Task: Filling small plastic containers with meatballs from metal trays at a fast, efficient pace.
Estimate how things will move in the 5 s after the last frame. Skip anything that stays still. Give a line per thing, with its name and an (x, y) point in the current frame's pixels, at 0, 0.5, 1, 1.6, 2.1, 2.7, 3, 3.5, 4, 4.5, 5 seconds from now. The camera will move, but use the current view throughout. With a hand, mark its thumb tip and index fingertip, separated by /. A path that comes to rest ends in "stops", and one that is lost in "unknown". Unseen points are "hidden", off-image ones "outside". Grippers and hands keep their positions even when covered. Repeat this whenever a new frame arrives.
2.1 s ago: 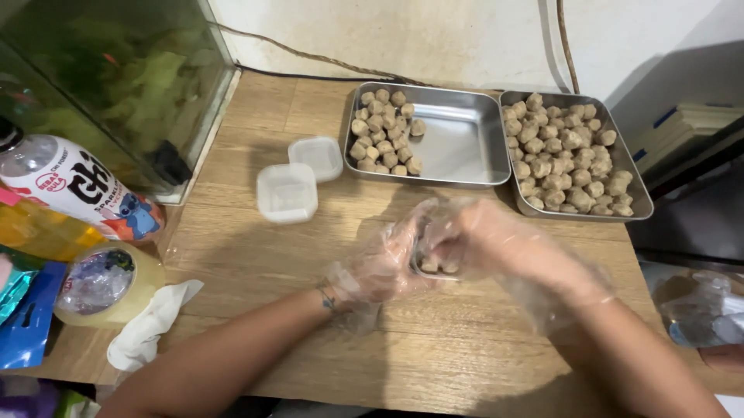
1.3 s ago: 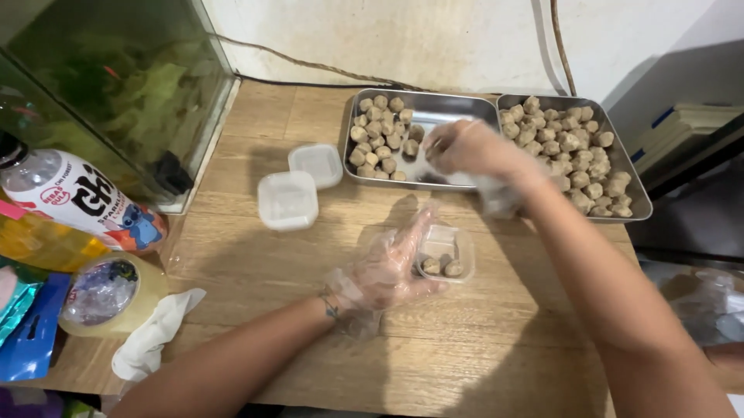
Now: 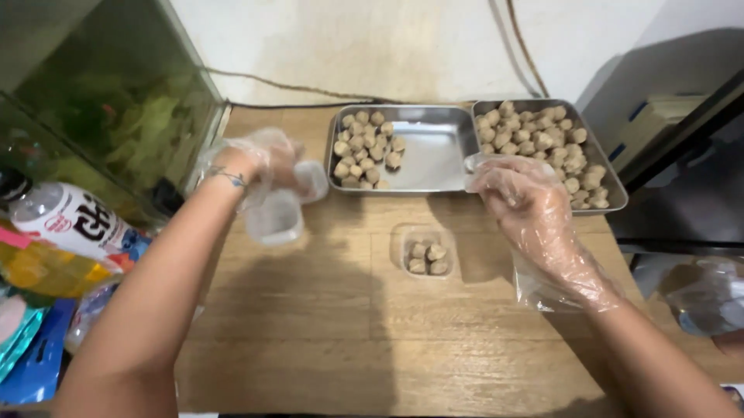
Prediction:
small clear plastic container: (425, 252) (425, 252) (425, 252) (425, 252) (425, 252) (429, 258) (483, 287) (517, 318) (517, 318) hidden hidden
clear square plastic lid: (308, 180) (308, 180) (405, 154) (442, 241) (425, 249) (426, 256) (483, 285) (517, 315) (517, 315) hidden hidden
pair of meatballs: (428, 267) (428, 267) (428, 267) (428, 267) (428, 267) (431, 269) (487, 295) hidden hidden hidden hidden
pair of meatballs: (427, 251) (427, 251) (427, 251) (427, 251) (427, 251) (426, 254) (479, 278) hidden hidden hidden hidden
left hand: (308, 204)/(294, 168) (306, 205)/(297, 178) (395, 202)/(415, 119) (390, 217)/(393, 216) (401, 236)/(405, 226) (406, 245)/(414, 229) (451, 277)/(463, 254) (418, 276)/(411, 273) (247, 191)/(250, 186) (246, 199)/(259, 198) (248, 199)/(253, 192)
right hand: (469, 191)/(465, 190) (470, 183)/(472, 175) (469, 196)/(458, 178) (455, 250)/(446, 226) (441, 252)/(433, 230) (432, 249)/(428, 229) (425, 159)/(427, 153) (363, 109)/(363, 114) (387, 156)/(384, 146) (438, 167)/(433, 160) (461, 177)/(454, 173)

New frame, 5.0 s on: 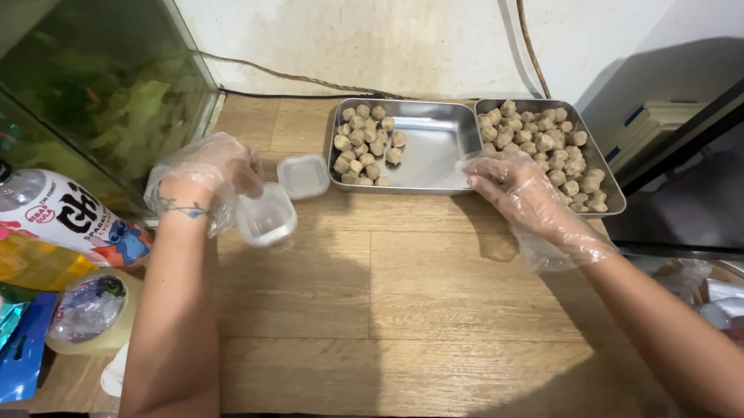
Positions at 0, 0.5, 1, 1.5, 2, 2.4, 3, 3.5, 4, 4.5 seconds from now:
small clear plastic container: (266, 214) (268, 209) (278, 206) (291, 172) (434, 281) (428, 278) (424, 265) (431, 256) stops
stack of clear plastic containers: (267, 217) (270, 214) (278, 211) (292, 213) stops
pair of meatballs: (396, 147) (396, 147) (407, 135) (413, 154) (437, 138) (459, 230) (421, 273) (428, 269) stops
pair of meatballs: hidden hidden hidden hidden hidden hidden hidden hidden (407, 142) (449, 202)
left hand: (247, 195)/(252, 188) (257, 187)/(263, 181) (278, 188)/(279, 184) (298, 158)/(307, 155) (443, 259)/(438, 260) (433, 324)/(441, 217) (425, 312)/(433, 228) (432, 305)/(435, 218) (421, 292)/(426, 214) (430, 293)/(429, 211)
right hand: (468, 179)/(461, 174) (424, 170)/(417, 158) (394, 167)/(396, 155) (406, 169)/(408, 162) (430, 134)/(425, 125) (453, 238)/(436, 225) (419, 267)/(397, 261) (409, 149)/(392, 136) (404, 156)/(410, 153) (439, 200)/(425, 184)

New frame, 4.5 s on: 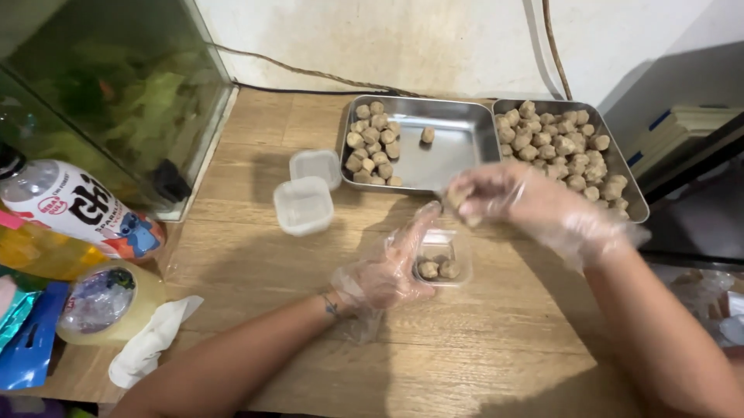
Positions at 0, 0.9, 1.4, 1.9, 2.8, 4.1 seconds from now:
clear square plastic lid: (315, 168) (315, 168) (315, 168) (320, 178) (318, 173) (457, 183)
pair of meatballs: (463, 204) (441, 256) stops
left hand: (440, 296)/(441, 213) (436, 294)/(417, 174) (338, 179)/(310, 168) (340, 201)/(318, 182) (333, 188)/(316, 187) (465, 212)/(463, 146)
right hand: (454, 203)/(438, 186) (468, 298)/(443, 225) (560, 149)/(553, 141) (563, 142)/(555, 143) (554, 153)/(544, 144) (461, 235)/(452, 134)

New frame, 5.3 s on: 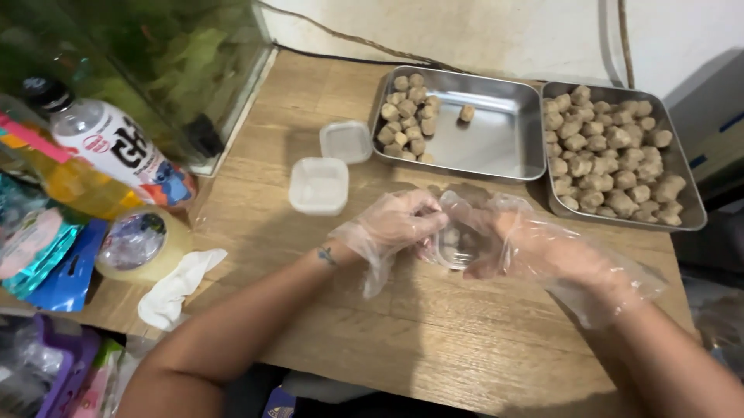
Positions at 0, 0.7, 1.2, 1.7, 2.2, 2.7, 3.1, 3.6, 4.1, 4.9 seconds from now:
small clear plastic container: (460, 244) (481, 251) (497, 277) (497, 277) hidden hidden hidden hidden hidden hidden
clear square plastic lid: (460, 237) (483, 248) (498, 274) (498, 274) hidden hidden hidden hidden hidden hidden
small clear plastic container: (319, 185) (319, 185) (319, 185) (319, 185) (320, 182) (322, 181) (322, 179) (326, 166) (432, 232) (447, 223)
pair of meatballs: (459, 254) (476, 258) hidden hidden hidden hidden hidden hidden hidden hidden
pair of meatballs: (460, 238) (477, 245) hidden hidden hidden hidden hidden hidden hidden hidden
pair of meatballs: hidden hidden hidden hidden hidden hidden hidden hidden (429, 113) (445, 224)
left hand: (443, 217)/(437, 212) (456, 230)/(459, 221) (456, 225)/(454, 228) (421, 200)/(421, 194) (330, 191)/(345, 177) (289, 188)/(293, 193) (283, 189)/(278, 181) (301, 173)/(305, 173) (419, 259)/(434, 257) (453, 264)/(441, 174)
right hand: (454, 234)/(432, 187) (476, 207)/(465, 134) outside (409, 103)/(408, 101) (506, 128)/(505, 123) (531, 149)/(528, 157) (553, 163)/(545, 162) (462, 136)/(454, 125) (428, 127)/(428, 119) (454, 246)/(442, 237)

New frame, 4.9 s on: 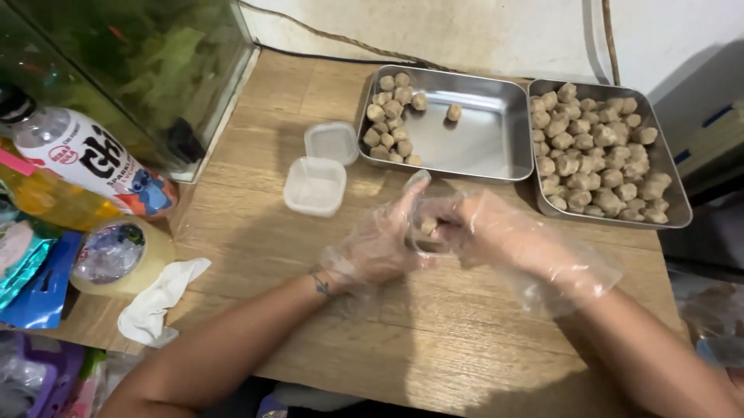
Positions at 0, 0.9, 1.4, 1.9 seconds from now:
pair of meatballs: (434, 228) (435, 248) stops
pair of meatballs: (436, 107) (428, 103) (443, 124) (431, 226)
left hand: (442, 268)/(429, 176) (435, 266)/(428, 177) (440, 274)/(428, 178) (350, 125)/(369, 124)
right hand: (442, 251)/(431, 242) (427, 127)/(427, 97) (442, 133)/(440, 124) (452, 204)/(427, 211)

